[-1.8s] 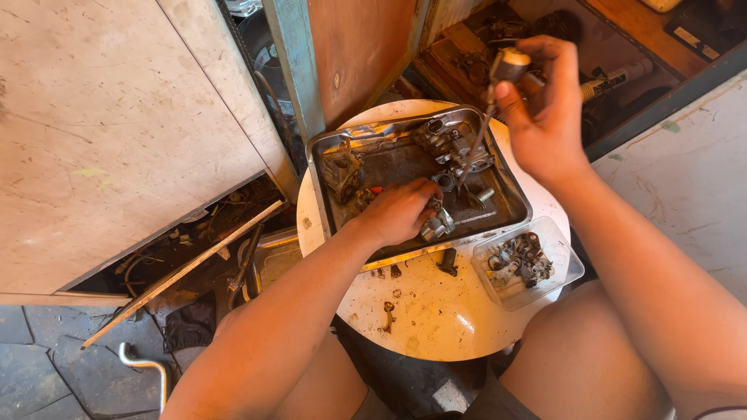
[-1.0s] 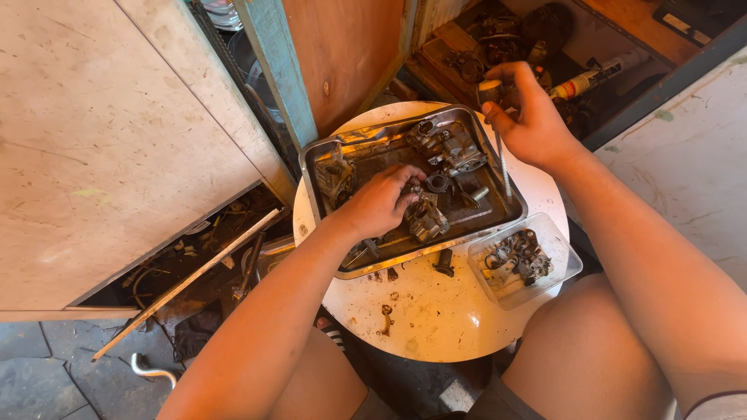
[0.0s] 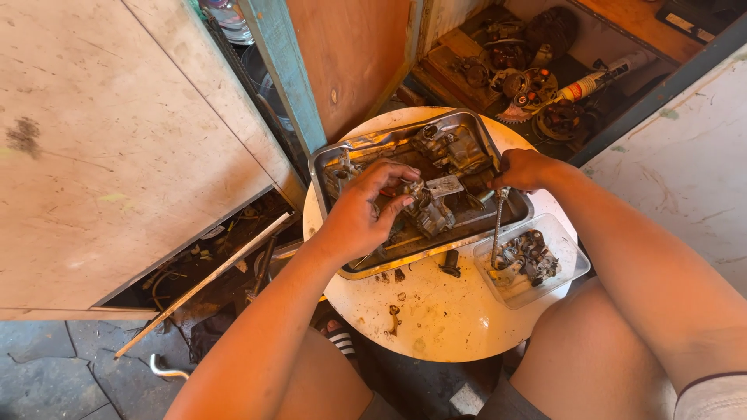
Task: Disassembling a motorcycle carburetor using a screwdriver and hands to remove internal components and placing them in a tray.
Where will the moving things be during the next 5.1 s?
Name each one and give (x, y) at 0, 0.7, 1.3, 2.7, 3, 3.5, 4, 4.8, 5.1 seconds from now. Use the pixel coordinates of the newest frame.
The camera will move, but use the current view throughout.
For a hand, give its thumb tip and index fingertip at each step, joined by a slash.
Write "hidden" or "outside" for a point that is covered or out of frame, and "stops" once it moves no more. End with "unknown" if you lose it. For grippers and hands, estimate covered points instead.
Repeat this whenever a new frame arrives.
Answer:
long screwdriver with yellow-capped handle: (501, 208) (478, 215) stops
carburetor slide with linkage: (430, 189) (369, 167) (388, 217) (375, 206) (375, 205) (363, 203) (375, 200) (384, 202) (387, 201)
paintbrush with red-tipped handle: (375, 195) (375, 195) (380, 196) (412, 151) (412, 146) (404, 153) (416, 141) (418, 173) (416, 174)
left hand: (409, 198)/(414, 175) (358, 184)/(349, 170) (367, 243)/(365, 229) (377, 214)/(366, 206) (373, 213)/(362, 206) (370, 207)/(357, 199) (371, 209)/(357, 202) (397, 205)/(387, 192) (390, 193)/(388, 197)
right hand: (488, 188)/(503, 173) (405, 190)/(404, 177) (388, 196)/(392, 188) (413, 138)/(427, 133) (417, 126)/(425, 122) (410, 132)/(418, 125) (420, 135)/(432, 121) (404, 192)/(400, 196) (402, 192)/(400, 198)

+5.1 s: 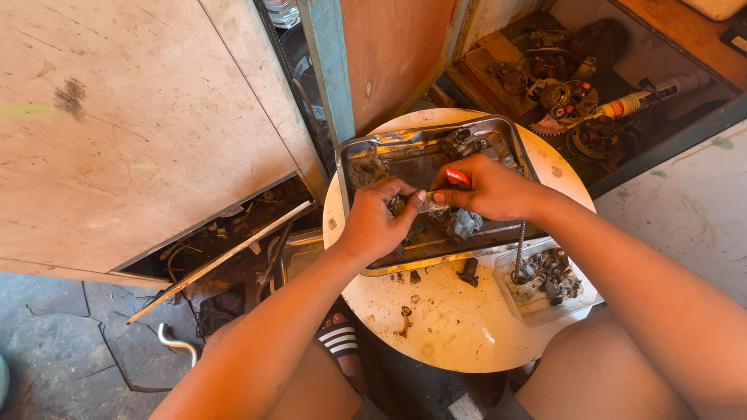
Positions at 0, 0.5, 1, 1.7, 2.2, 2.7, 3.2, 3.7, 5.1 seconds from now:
carburetor slide with linkage: (418, 203) (413, 188) (423, 203) (424, 189) (426, 186) (422, 184) (432, 175) (431, 176) (423, 184)
paintbrush with red-tipped handle: (458, 180) (461, 169) (463, 172) (458, 171) (464, 166) (497, 163) (488, 172) (474, 159) (479, 161)
left hand: (422, 195)/(419, 199) (392, 182)/(385, 153) (427, 228)/(421, 193) (424, 199)/(417, 178) (427, 197)/(419, 180) (422, 203)/(420, 175) (420, 202)/(420, 160) (419, 199)/(416, 163) (418, 208)/(413, 165)
right hand: (434, 195)/(431, 201) (444, 177)/(447, 176) (439, 192)/(437, 185) (432, 185)/(434, 181) (432, 172)/(439, 183) (458, 152)/(451, 148) (454, 162)/(447, 158) (444, 176)/(440, 163) (442, 176)/(435, 161)

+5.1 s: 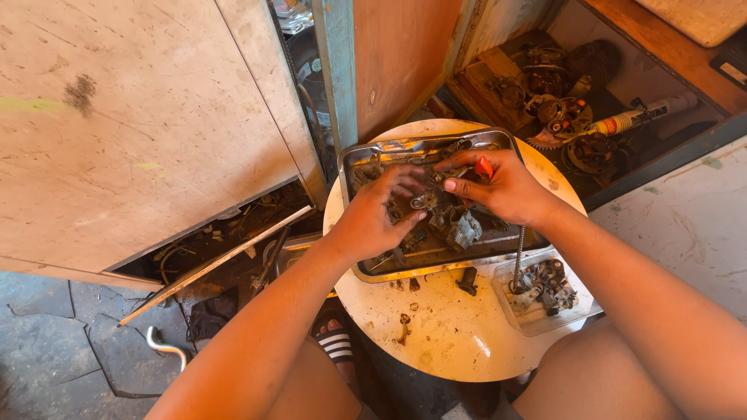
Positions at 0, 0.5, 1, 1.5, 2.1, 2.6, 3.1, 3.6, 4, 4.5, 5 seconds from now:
carburetor slide with linkage: (430, 192) (431, 193) (434, 198) (435, 194) (438, 199) (435, 195) (433, 195) (446, 191) (432, 176) (417, 175) hidden
paintbrush with red-tipped handle: (484, 171) (469, 178) (481, 179) (481, 191) (476, 192) (476, 188) (470, 191) (496, 182) (544, 153) (512, 172) (489, 201)
left hand: (424, 216)/(421, 173) (421, 208)/(426, 179) (431, 210)/(423, 190) (432, 208)/(423, 190) (437, 211)/(428, 193) (435, 205)/(426, 186) (433, 208)/(424, 188) (446, 207)/(436, 185) (443, 177)/(426, 171) (428, 184)/(413, 176) (398, 264)/(397, 212)
right hand: (448, 185)/(440, 171) (432, 204)/(427, 170) (445, 185)/(440, 185) (449, 196)/(441, 183) (447, 183)/(442, 184) (449, 190)/(441, 182) (446, 204)/(437, 189) (454, 161)/(448, 176) (525, 137)/(514, 140) (515, 167)/(519, 156) (436, 247)/(418, 238)

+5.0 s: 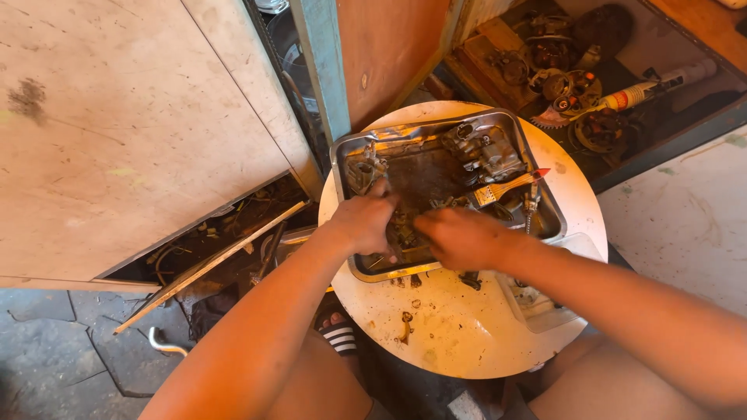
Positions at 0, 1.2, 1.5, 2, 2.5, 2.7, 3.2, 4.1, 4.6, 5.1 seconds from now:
carburetor slide with linkage: hidden (414, 198) (416, 192) (417, 196) (411, 186) (407, 183) (406, 182) (453, 243) (431, 231) (442, 240)
green-handled screwdriver: hidden (477, 190) (485, 191) (485, 191) (475, 181) (472, 181) (477, 180) (553, 247) (506, 221) (513, 228)
left hand: (398, 264)/(395, 208) (422, 212)/(406, 194) (426, 211)/(408, 192) (425, 209)/(408, 196) (419, 198)/(404, 185) (418, 195)/(400, 185) (418, 194)/(400, 185) (446, 239)/(466, 251) (422, 233)/(428, 244) (427, 235)/(441, 245)
right hand: (438, 243)/(419, 234) (476, 194)/(485, 177) (480, 183)/(477, 187) (479, 181)/(481, 191) (475, 168)/(471, 176) (472, 168)/(466, 175) (474, 175)/(472, 175) (558, 249)/(553, 250) (500, 235)/(496, 216) (486, 229)/(495, 233)

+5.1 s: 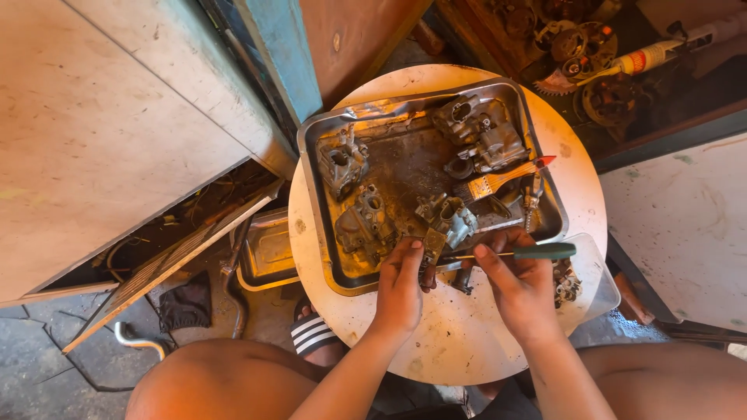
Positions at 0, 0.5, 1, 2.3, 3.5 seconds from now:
carburetor slide with linkage: (431, 250) (437, 249) (433, 251) (456, 276) (438, 301)
green-handled screwdriver: (516, 253) (510, 259) (504, 262) (512, 297) (469, 328)
left hand: (414, 244)/(430, 255) (424, 248)/(436, 253) (422, 249)/(433, 252) (451, 265)/(458, 273) (432, 284)/(429, 309)
right hand: (483, 247)/(493, 251) (479, 253)/(474, 251) (477, 256)/(472, 254) (449, 270)/(448, 271) (448, 314)/(448, 289)

